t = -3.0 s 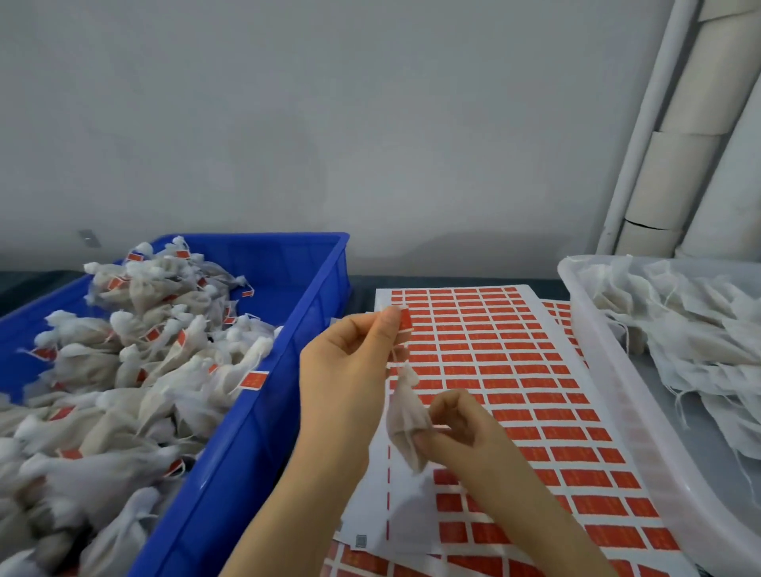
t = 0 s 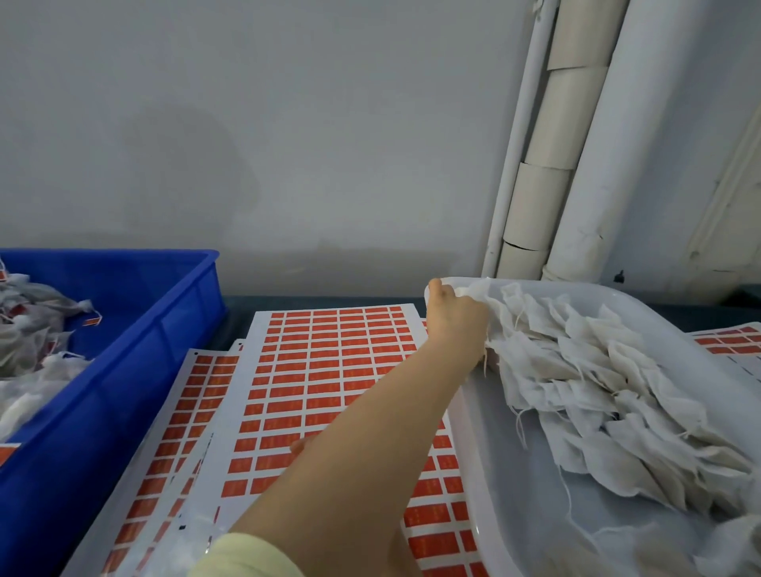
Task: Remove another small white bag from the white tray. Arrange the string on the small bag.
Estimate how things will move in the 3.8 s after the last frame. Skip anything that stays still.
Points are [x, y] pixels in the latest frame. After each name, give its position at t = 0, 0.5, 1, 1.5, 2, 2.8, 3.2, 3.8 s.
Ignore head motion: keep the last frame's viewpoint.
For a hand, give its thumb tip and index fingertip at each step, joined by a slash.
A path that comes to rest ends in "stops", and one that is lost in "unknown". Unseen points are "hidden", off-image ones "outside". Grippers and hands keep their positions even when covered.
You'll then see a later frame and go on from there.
small white drawstring bag: hidden [474, 329] [390, 364] [258, 469] [275, 521] [235, 464] [245, 494] [241, 487]

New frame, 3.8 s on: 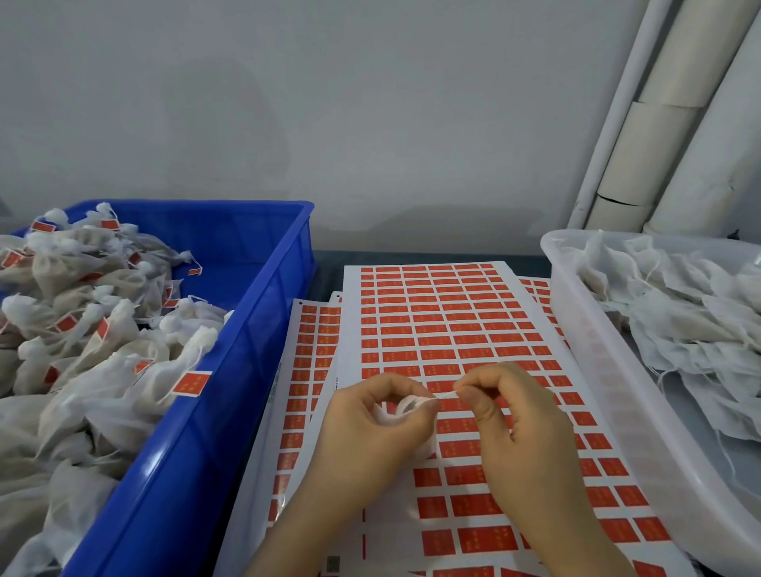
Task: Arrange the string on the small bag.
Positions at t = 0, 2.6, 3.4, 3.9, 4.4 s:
small white drawstring bag: [413, 426] [413, 454] [418, 434] [405, 433] [403, 424]
left hand: [440, 401]/[440, 403] [422, 440]/[418, 455] [421, 407]/[407, 405] [417, 379]/[410, 339] [396, 384]/[400, 384]
right hand: [451, 395]/[450, 398] [429, 416]/[409, 417] [411, 407]/[424, 415] [409, 416]/[415, 419] [410, 417]/[411, 426]

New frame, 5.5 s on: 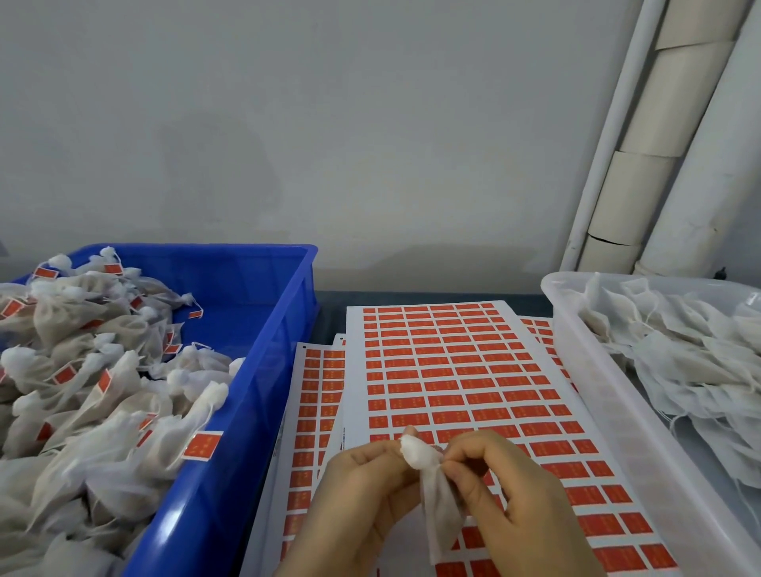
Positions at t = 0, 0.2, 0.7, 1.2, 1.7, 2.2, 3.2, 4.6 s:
small white drawstring bag: [436, 497] [429, 497] [420, 487] [457, 523] [454, 520] [417, 503] [439, 542] [452, 521]
left hand: [425, 452]/[443, 454] [416, 440]/[433, 466] [424, 436]/[449, 444] [450, 467]/[458, 466] [456, 470]/[463, 464] [418, 424]/[440, 438] [436, 446]/[444, 447] [476, 471]/[478, 500]
right hand: [436, 457]/[446, 464] [421, 480]/[427, 483] [425, 448]/[420, 445] [457, 443]/[452, 457] [447, 460]/[438, 463] [429, 460]/[430, 453] [449, 459]/[440, 471] [509, 413]/[494, 429]

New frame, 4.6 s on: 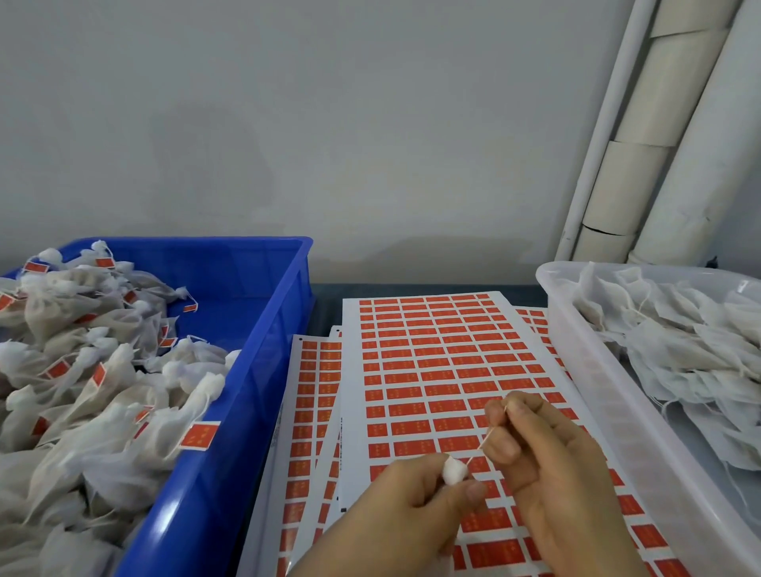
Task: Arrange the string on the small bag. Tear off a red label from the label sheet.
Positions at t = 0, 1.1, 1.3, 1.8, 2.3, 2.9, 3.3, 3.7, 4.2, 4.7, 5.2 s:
small white drawstring bag: [449, 506] [340, 468] [348, 469] [357, 455] [359, 454] [358, 453] [361, 453] [353, 455] [338, 459] [356, 500] hidden
sheet of red labels: [461, 404] [472, 412] [480, 411] [479, 406] [478, 407] [479, 406] [479, 406] [484, 405] [473, 410] stops
red sticker label: hidden [405, 469] [405, 469] [428, 457] [431, 454] [433, 452] [438, 451] [445, 451] [487, 407] [482, 408] [476, 421]
left hand: [473, 457]/[475, 485] [380, 456]/[363, 432] [391, 463]/[380, 437] [404, 457]/[391, 433] [405, 456]/[391, 434] [407, 449]/[393, 428] [409, 450]/[396, 430] [398, 457]/[388, 430] [325, 381]/[350, 395] [313, 368]/[343, 385] [440, 493]/[367, 460]
right hand: [505, 400]/[491, 415] [374, 474]/[402, 412] [391, 465]/[410, 423] [409, 456]/[417, 452] [412, 451]/[408, 439] [412, 456]/[407, 437] [425, 450]/[415, 443] [455, 430]/[447, 454] [504, 399]/[485, 403] [483, 420]/[479, 412] [484, 419]/[482, 416]

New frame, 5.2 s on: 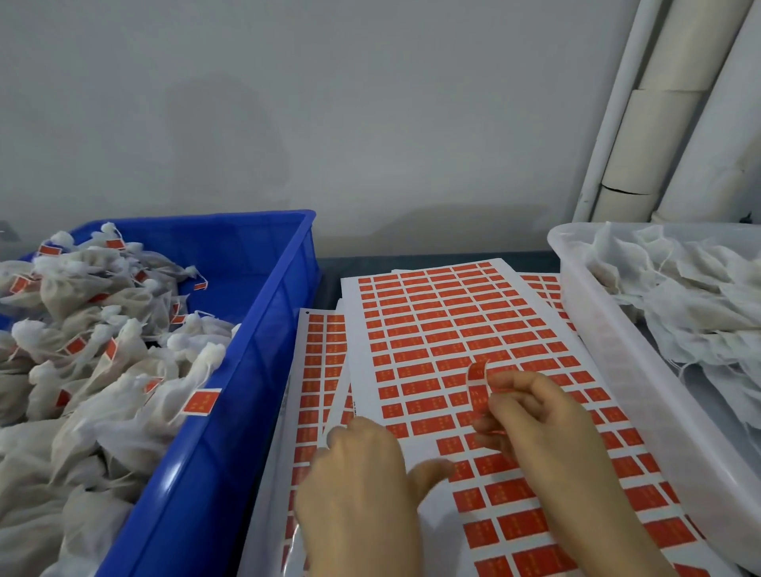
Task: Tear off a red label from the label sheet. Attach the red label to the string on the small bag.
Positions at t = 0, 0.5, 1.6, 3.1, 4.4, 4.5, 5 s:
red sticker label: [478, 385] [488, 377] [449, 399] [437, 403] [437, 395] [437, 397] [445, 402]
left hand: [444, 457]/[373, 426] [414, 394]/[413, 392] [440, 401]/[449, 379] [438, 388]/[455, 388] [443, 396]/[462, 388] [439, 398]/[462, 386] [456, 408]/[427, 363]
right hand: [489, 385]/[487, 381] [492, 373]/[485, 369] [451, 404]/[454, 372] [439, 402]/[453, 365] [446, 387]/[451, 372] [446, 391]/[445, 373] [463, 395]/[457, 390]

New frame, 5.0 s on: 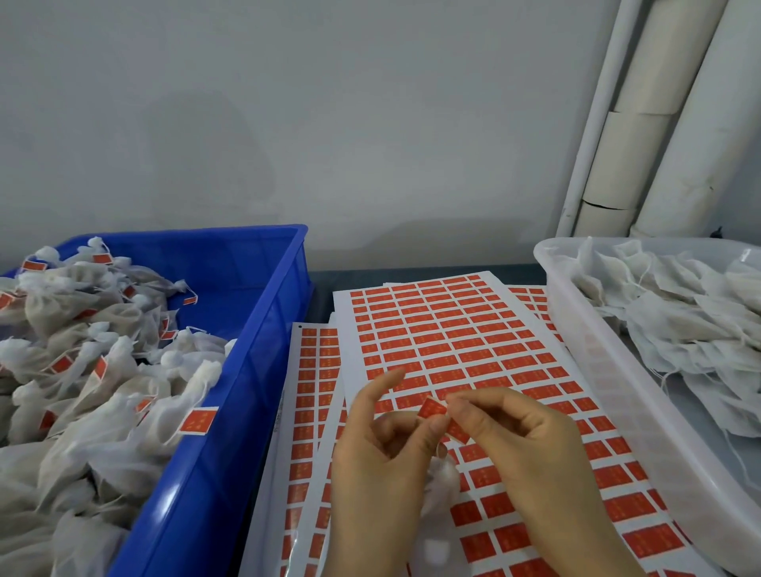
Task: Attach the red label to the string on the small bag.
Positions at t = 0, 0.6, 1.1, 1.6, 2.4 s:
red sticker label: [440, 415] [451, 410] [453, 407] [432, 405] [436, 409]
left hand: [451, 421]/[422, 377] [463, 426]/[449, 410] [463, 426]/[463, 410] [425, 411]/[437, 396] [428, 402]/[438, 391]
right hand: [458, 408]/[452, 403] [464, 392]/[455, 399] [462, 403]/[448, 378] [442, 424]/[437, 407] [440, 405]/[454, 405]

